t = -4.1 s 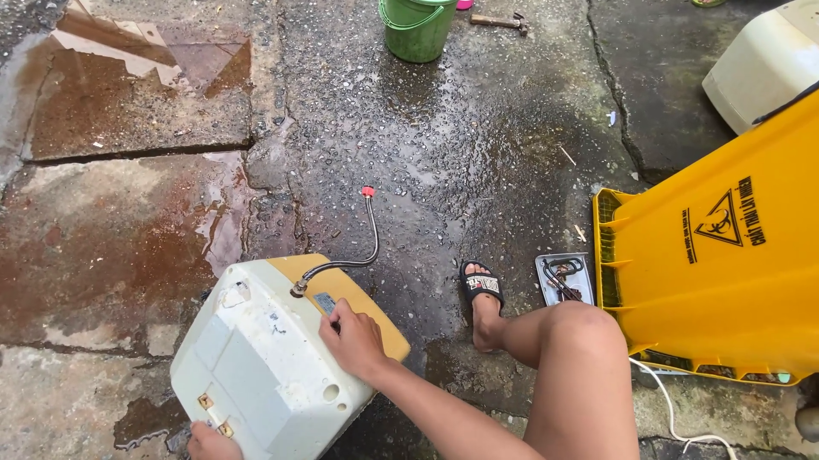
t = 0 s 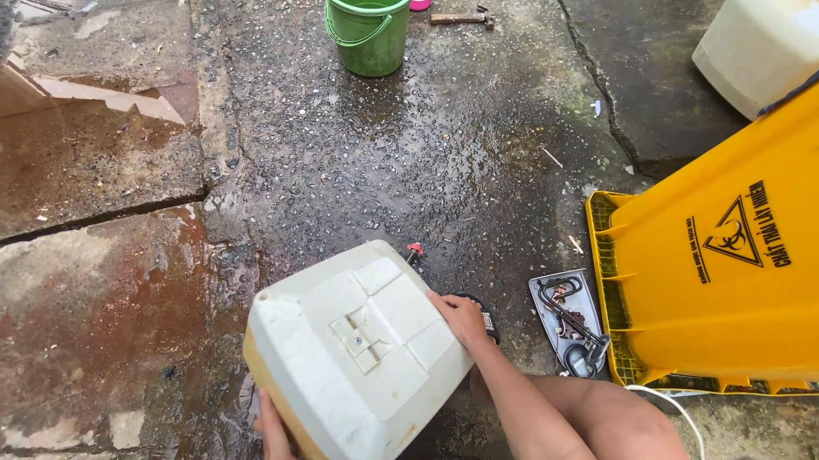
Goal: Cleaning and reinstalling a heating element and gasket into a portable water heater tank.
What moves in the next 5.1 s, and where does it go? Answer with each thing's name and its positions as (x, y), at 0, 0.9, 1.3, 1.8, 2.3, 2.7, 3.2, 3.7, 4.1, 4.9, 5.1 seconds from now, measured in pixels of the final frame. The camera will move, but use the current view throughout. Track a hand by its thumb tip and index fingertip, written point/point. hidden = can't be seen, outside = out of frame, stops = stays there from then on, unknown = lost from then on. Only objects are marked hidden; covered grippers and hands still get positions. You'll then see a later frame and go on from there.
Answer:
yellow and white water heater tank: (358, 348) (399, 328) (399, 328) (399, 312) (399, 303) (327, 329) (379, 319) (398, 300) (414, 303) stops
left hand: (262, 383)/(264, 405) (320, 324)/(324, 343) (309, 321)/(347, 331) (331, 266)/(366, 282) (337, 280)/(350, 322) (396, 310)/(355, 335) (436, 306)/(403, 324) (454, 291)/(420, 305) (439, 314)/(427, 305) (395, 354)/(401, 317) (351, 339)/(352, 312)
right hand: (430, 293)/(438, 313) (398, 360)/(447, 286) (404, 355)/(450, 286) (421, 291)/(466, 262) (476, 270)/(471, 281) (424, 285)/(422, 298) (448, 275)/(439, 282) (459, 269)/(472, 265) (447, 344)/(467, 290) (515, 322)/(521, 325) (504, 288)/(501, 301)

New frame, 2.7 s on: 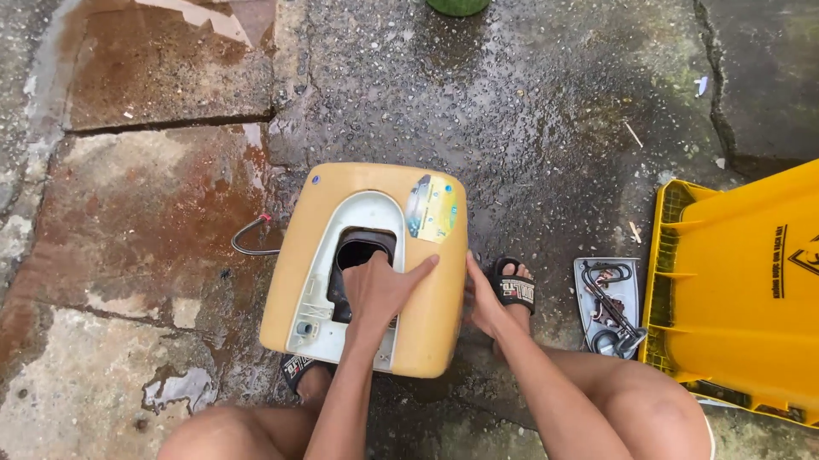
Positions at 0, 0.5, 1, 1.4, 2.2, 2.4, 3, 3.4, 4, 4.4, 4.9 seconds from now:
yellow and white water heater tank: (367, 268) (415, 269) (437, 256) (451, 264) stops
left hand: (438, 262)/(393, 278) (475, 268)/(438, 279) (496, 258)/(458, 265) (474, 277)/(463, 267) (432, 301)/(442, 269) (391, 280)/(396, 256) (373, 251)/(379, 228) (356, 232)/(362, 237) (389, 332)/(396, 280) (374, 323)/(389, 280) (355, 299)/(362, 259)
right hand: (467, 246)/(461, 259) (492, 241)/(480, 247) (504, 238)/(517, 237) (477, 307)/(507, 260) (555, 297)/(561, 302) (551, 263)/(544, 275) (533, 246)/(526, 245) (520, 251)/(510, 251) (444, 340)/(425, 309) (430, 338)/(400, 308) (406, 367)/(380, 341)

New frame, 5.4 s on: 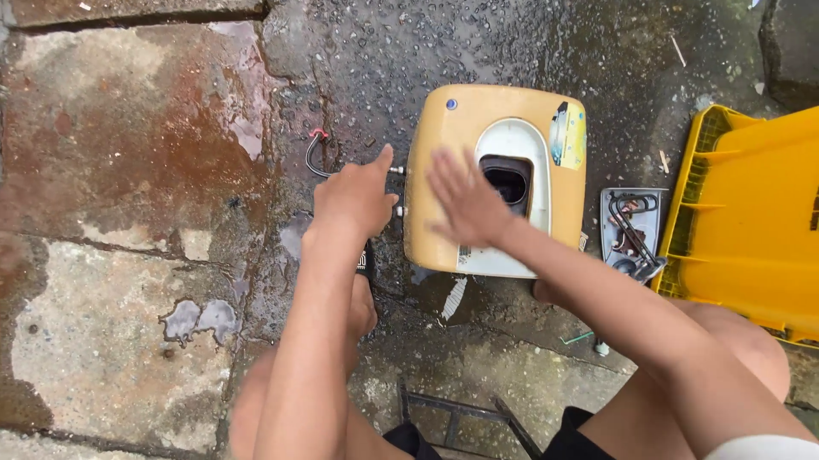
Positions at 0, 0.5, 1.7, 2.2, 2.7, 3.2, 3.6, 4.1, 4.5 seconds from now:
left hand: (394, 202)/(388, 159) (383, 163)/(370, 119) (324, 111)/(302, 78) (320, 117)/(297, 86) (312, 112)/(292, 82) (334, 112)/(313, 82) (354, 93)/(334, 63) (410, 114)/(392, 85) (454, 153)/(441, 119)
right hand: (429, 236)/(432, 187) (405, 284)/(413, 249) (412, 285)/(410, 256) (426, 198)/(430, 170) (441, 127)/(457, 104) (432, 135)/(461, 122) (404, 267)/(405, 242) (441, 136)/(446, 103) (587, 169)/(571, 190)

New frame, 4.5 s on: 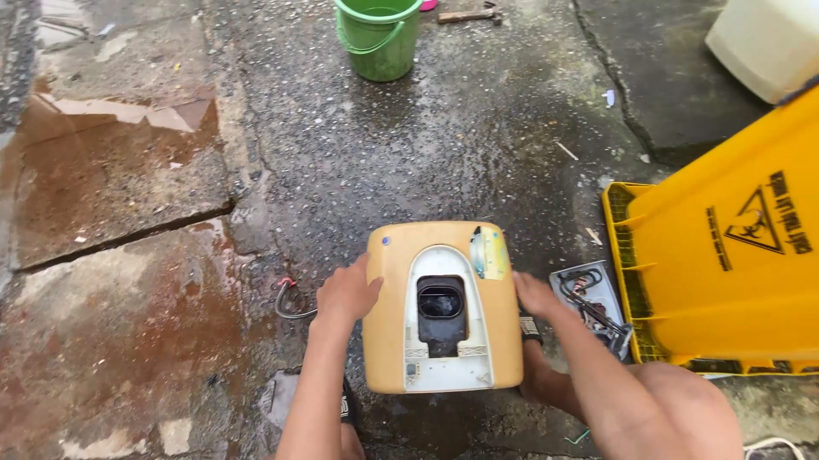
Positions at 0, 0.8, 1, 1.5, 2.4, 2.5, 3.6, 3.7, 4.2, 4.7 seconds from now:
left hand: (379, 282)/(365, 256) (423, 309)/(370, 276) (425, 312)/(370, 284) (459, 321)/(455, 307) (453, 326)/(453, 322) (445, 330)/(444, 319) (458, 325)/(453, 310) (459, 329)/(453, 311) (453, 329)/(450, 334) (458, 334)/(449, 322)
right hand: (507, 259)/(507, 276) (465, 329)/(502, 279) (469, 329)/(503, 279) (474, 327)/(502, 287) (471, 327)/(501, 287) (471, 326)/(501, 286) (470, 326)/(500, 287) (470, 327)/(500, 287) (471, 325)/(500, 288) (468, 333)/(494, 287)

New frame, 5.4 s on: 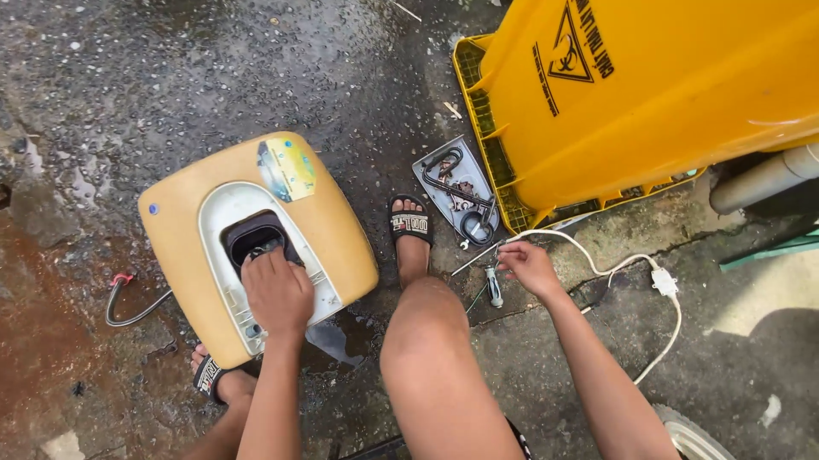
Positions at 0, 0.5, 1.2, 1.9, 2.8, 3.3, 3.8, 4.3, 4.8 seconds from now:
yellow and white water heater tank: (258, 247) (259, 235) (260, 229) (265, 229) (263, 225) (261, 231) (263, 244) stops
clear and black screwdriver handle: (494, 287) (494, 281) (509, 307) (492, 304) stops
small metal bolt: hidden hidden hidden hidden hidden (505, 260) (404, 125) (263, 164) (322, 143)
left hand: (288, 258)/(280, 247) (287, 261)/(279, 249) (287, 259)/(279, 246) (285, 260)/(279, 248) (286, 259)/(280, 247) (287, 258)/(279, 245) (291, 259)/(283, 248) (294, 256)/(285, 245) (286, 324)/(278, 290)
right hand: (503, 254)/(500, 244) (492, 294)/(504, 287) (495, 315)/(512, 316) (517, 283)/(519, 281) (512, 275)/(513, 275) (512, 257)/(513, 256) (413, 137)/(406, 118) (272, 172)/(262, 147) (326, 139)/(323, 132)

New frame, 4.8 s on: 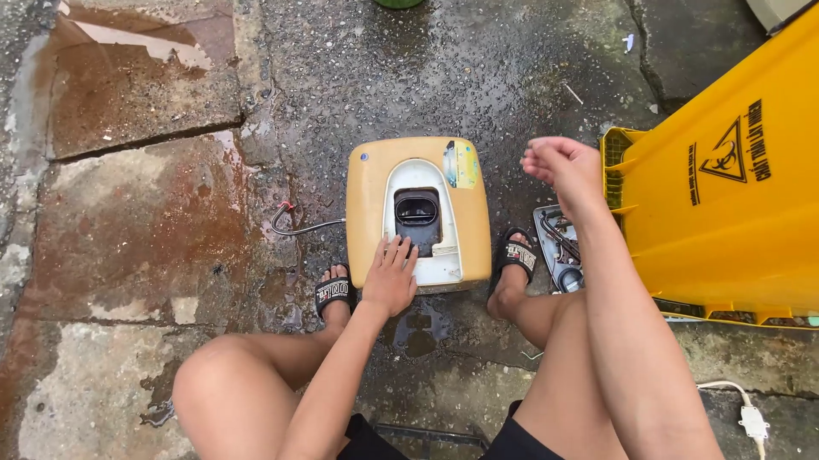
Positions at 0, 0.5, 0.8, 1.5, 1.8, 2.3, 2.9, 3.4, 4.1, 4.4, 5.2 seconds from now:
small metal bolt: (529, 148) hidden hidden hidden hidden (539, 315) (570, 286) (574, 250) hidden hidden hidden
left hand: (414, 276)/(416, 250) (417, 283)/(415, 252) (410, 281)/(407, 251) (410, 282)/(410, 245) (412, 283)/(410, 246) (427, 232)/(421, 231) (431, 226)/(429, 225) (430, 229)/(430, 227) (437, 224)/(434, 224) (430, 244)/(434, 226) (390, 222)/(354, 201)
right hand: (535, 145)/(532, 142) (645, 326)/(643, 320) (596, 384)/(593, 382) (584, 382)/(583, 378) (589, 361)/(589, 360) (545, 316)/(547, 317) (574, 282)/(578, 283) (580, 246)/(581, 247) (558, 335)/(558, 329) (610, 291)/(606, 282) (463, 235)/(462, 218)

